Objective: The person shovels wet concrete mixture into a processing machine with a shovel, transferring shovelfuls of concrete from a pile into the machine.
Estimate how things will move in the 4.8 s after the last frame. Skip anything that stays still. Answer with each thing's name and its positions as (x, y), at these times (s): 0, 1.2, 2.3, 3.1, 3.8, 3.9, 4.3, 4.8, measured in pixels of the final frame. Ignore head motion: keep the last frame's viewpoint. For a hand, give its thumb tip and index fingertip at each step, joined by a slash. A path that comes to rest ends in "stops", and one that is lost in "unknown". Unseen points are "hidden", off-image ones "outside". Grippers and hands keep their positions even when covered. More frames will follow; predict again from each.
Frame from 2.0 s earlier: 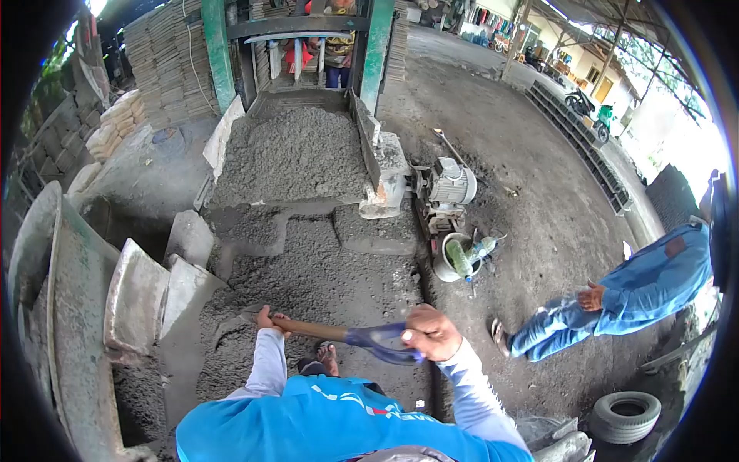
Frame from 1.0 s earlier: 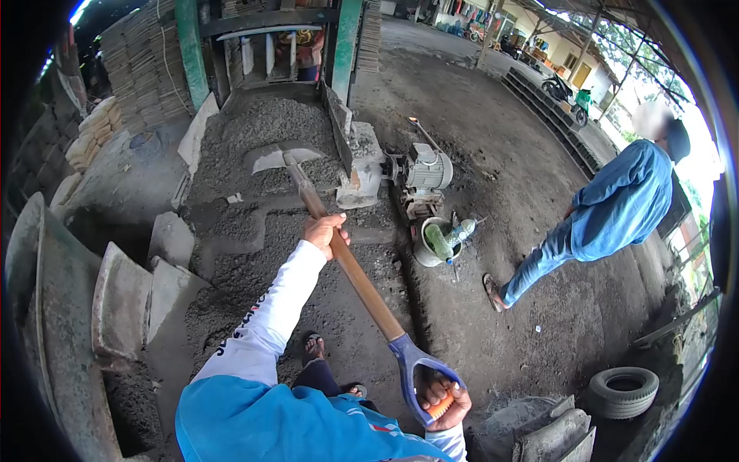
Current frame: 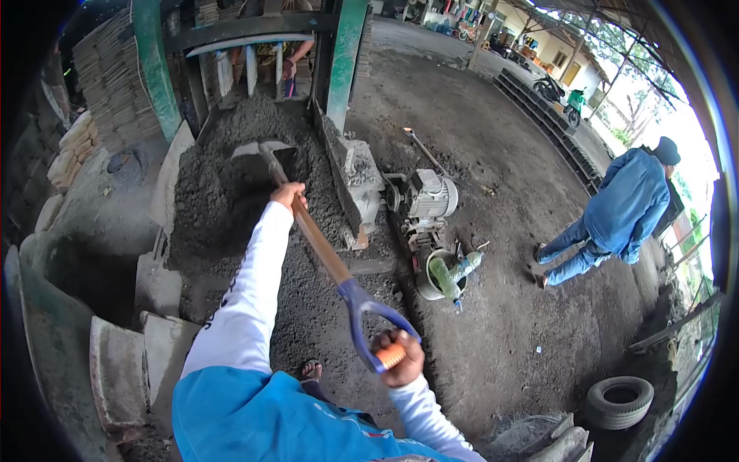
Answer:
wooden shovel with blue D-grip: (314, 237) (385, 377) (328, 250) (457, 319) (326, 211) (332, 220) (376, 280) (330, 291)
left hand: (302, 184)/(300, 186) (407, 375)/(402, 379) (314, 180)/(309, 185) (415, 290)/(449, 304) (277, 181)/(287, 189) (288, 179)/(289, 188) (327, 231)/(334, 246) (282, 258)/(305, 261)
right hand: (405, 335)/(396, 340) outside (400, 360)/(393, 358) (688, 331)/(685, 320) (494, 226)/(501, 230) (472, 265)/(476, 269) (572, 325)/(564, 321) (703, 226)/(701, 204)

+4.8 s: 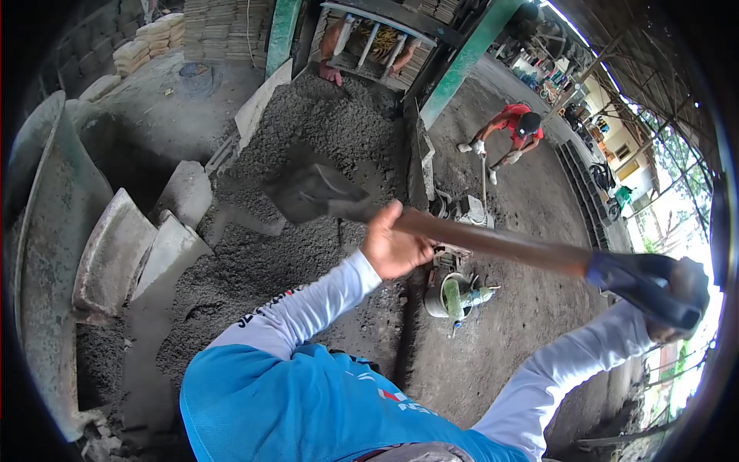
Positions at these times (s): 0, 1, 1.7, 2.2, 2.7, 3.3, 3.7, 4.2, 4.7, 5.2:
wooden shovel with blue D-grip: (450, 233) (428, 187) (419, 225) (399, 235) (357, 363) (311, 453) outside outside (221, 396) (198, 394)
left hand: (395, 202)/(415, 212) (362, 171)/(400, 181) (378, 195)/(390, 203) (404, 211)/(407, 216) (300, 371)/(308, 372) (294, 455)/(299, 453) (242, 447)/(252, 443) (116, 422)/(113, 412) (244, 375)/(246, 374) (166, 379)/(180, 371)
right hand: (683, 269)/(684, 260) (675, 236)/(671, 226) (583, 293)/(582, 301) (509, 317)/(504, 316) (439, 304)/(443, 297) outside outside outside (287, 393)/(261, 394) (319, 355)/(323, 369)

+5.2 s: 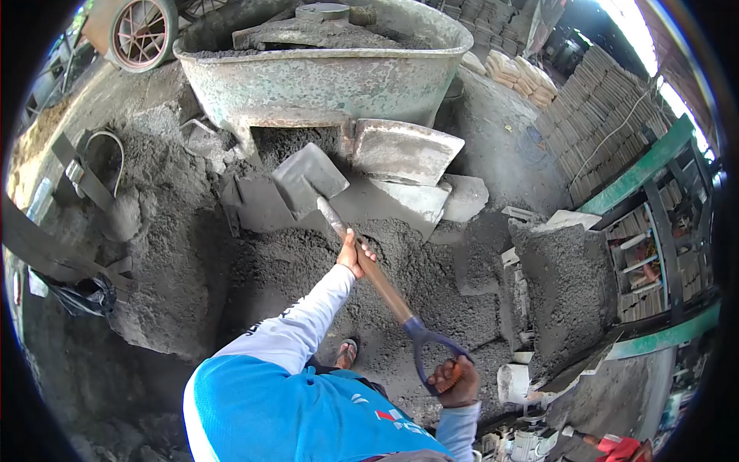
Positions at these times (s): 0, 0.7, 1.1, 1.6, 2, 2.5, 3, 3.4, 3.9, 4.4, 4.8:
wooden shovel with blue D-grip: (365, 263) (326, 171) (311, 168) (303, 172) (307, 205) (316, 313) (417, 386) (532, 399) (420, 361) (283, 358) (225, 350)
left hand: (347, 228)/(360, 241) (319, 150)/(327, 161) (327, 171)/(328, 174) (319, 183)/(315, 185) (317, 185)/(316, 189) (321, 294)/(316, 296) (437, 380)/(428, 378) (551, 389)/(544, 387) (429, 320)/(421, 326) (280, 335)/(275, 339) (192, 334)/(202, 350)
right hand: (466, 359)/(452, 367) (373, 209)/(364, 220) (343, 217)/(337, 225) (327, 237)/(324, 236) (335, 286)/(333, 282) (342, 418)/(342, 420) outside (422, 457)/(431, 459) (439, 455)/(441, 456) (381, 373)/(358, 364) (269, 325)/(271, 327)

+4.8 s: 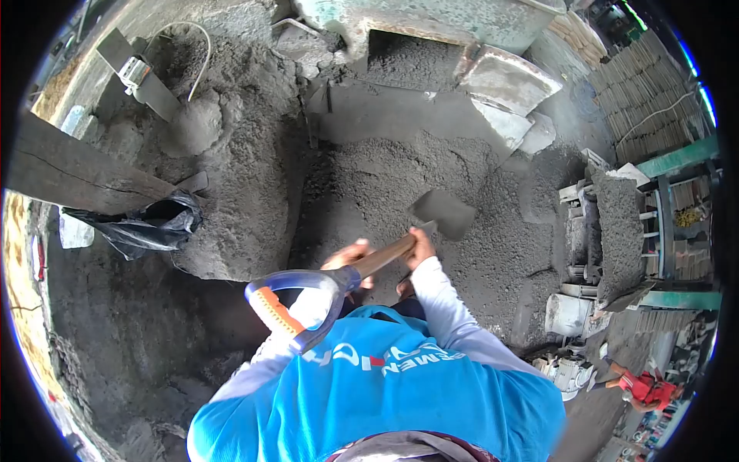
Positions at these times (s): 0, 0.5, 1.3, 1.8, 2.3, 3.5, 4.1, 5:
wooden shovel with blue D-grip: (375, 260) (383, 220) (380, 209) (481, 208) (591, 169) (369, 253) (501, 189) (603, 208)
left hand: (361, 240)/(371, 259) (300, 278)/(317, 292) (312, 238)/(316, 247) (352, 228)/(357, 245) (519, 201)/(511, 189) (315, 292)/(317, 300) (387, 193)/(386, 208) (468, 195)/(462, 193)
right hand: (412, 229)/(411, 232) (392, 200)/(393, 202) (380, 203)/(380, 205) (480, 195)/(481, 200) (612, 162)/(605, 162) (366, 245)/(366, 246) (497, 179)/(499, 183) (578, 192)/(580, 200)

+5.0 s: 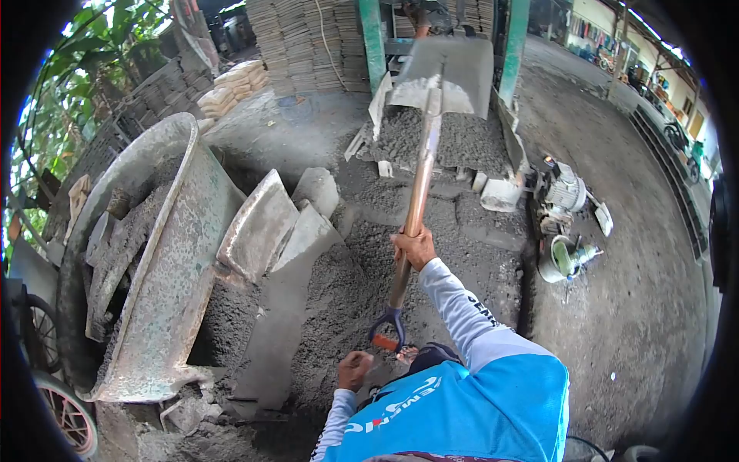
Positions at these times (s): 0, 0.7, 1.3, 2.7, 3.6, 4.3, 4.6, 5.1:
wooden shovel with blue D-grip: (418, 202) (411, 363) (479, 338) (458, 386) (483, 258) (475, 154) (486, 172) (509, 262)
left hand: (371, 360)/(368, 360) (400, 342)/(402, 347) (433, 303)/(430, 310) (455, 323)/(446, 327) (508, 242)/(501, 247) (474, 133)/(471, 137) (489, 150)/(485, 153) (530, 252)/(525, 256)
right hand: (394, 238)/(402, 233) (428, 379)/(427, 366) (558, 349)/(570, 340) (492, 421)/(499, 420) (505, 408)/(500, 410) (514, 232)/(511, 237) (539, 284)/(535, 287) (526, 414)/(522, 415)

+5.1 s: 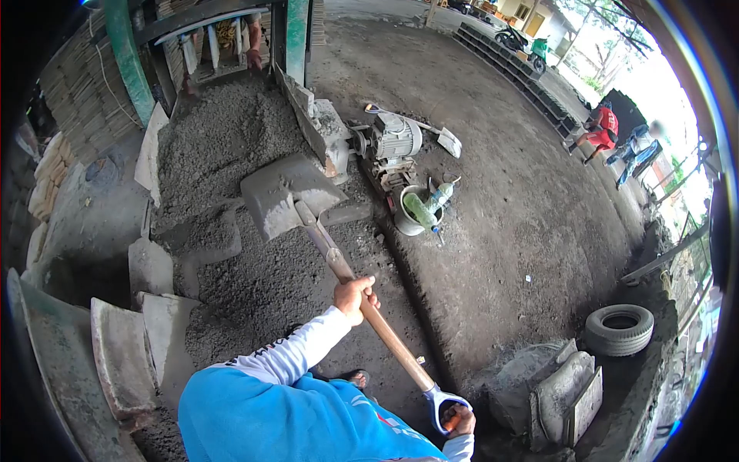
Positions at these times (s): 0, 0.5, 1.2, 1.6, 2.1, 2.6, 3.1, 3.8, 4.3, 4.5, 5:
wooden shovel with blue D-grip: (352, 289) (305, 215) (365, 192) (374, 213) (227, 124) (290, 189) (328, 362) outside outside outside outside
left hand: (371, 278)/(367, 285) (306, 182)/(301, 187) (316, 148)/(333, 165) (333, 199)/(385, 211) (207, 138)/(225, 136) (263, 152)/(265, 161) (286, 383)/(294, 383) outside outside outside outside
right hand: (458, 409)/(455, 410) (386, 339)/(384, 338) (560, 283)/(566, 282) (700, 184)/(704, 185) (310, 17)/(318, 10) (426, 239)/(426, 240) (383, 274)/(387, 268) outside outside outside outside

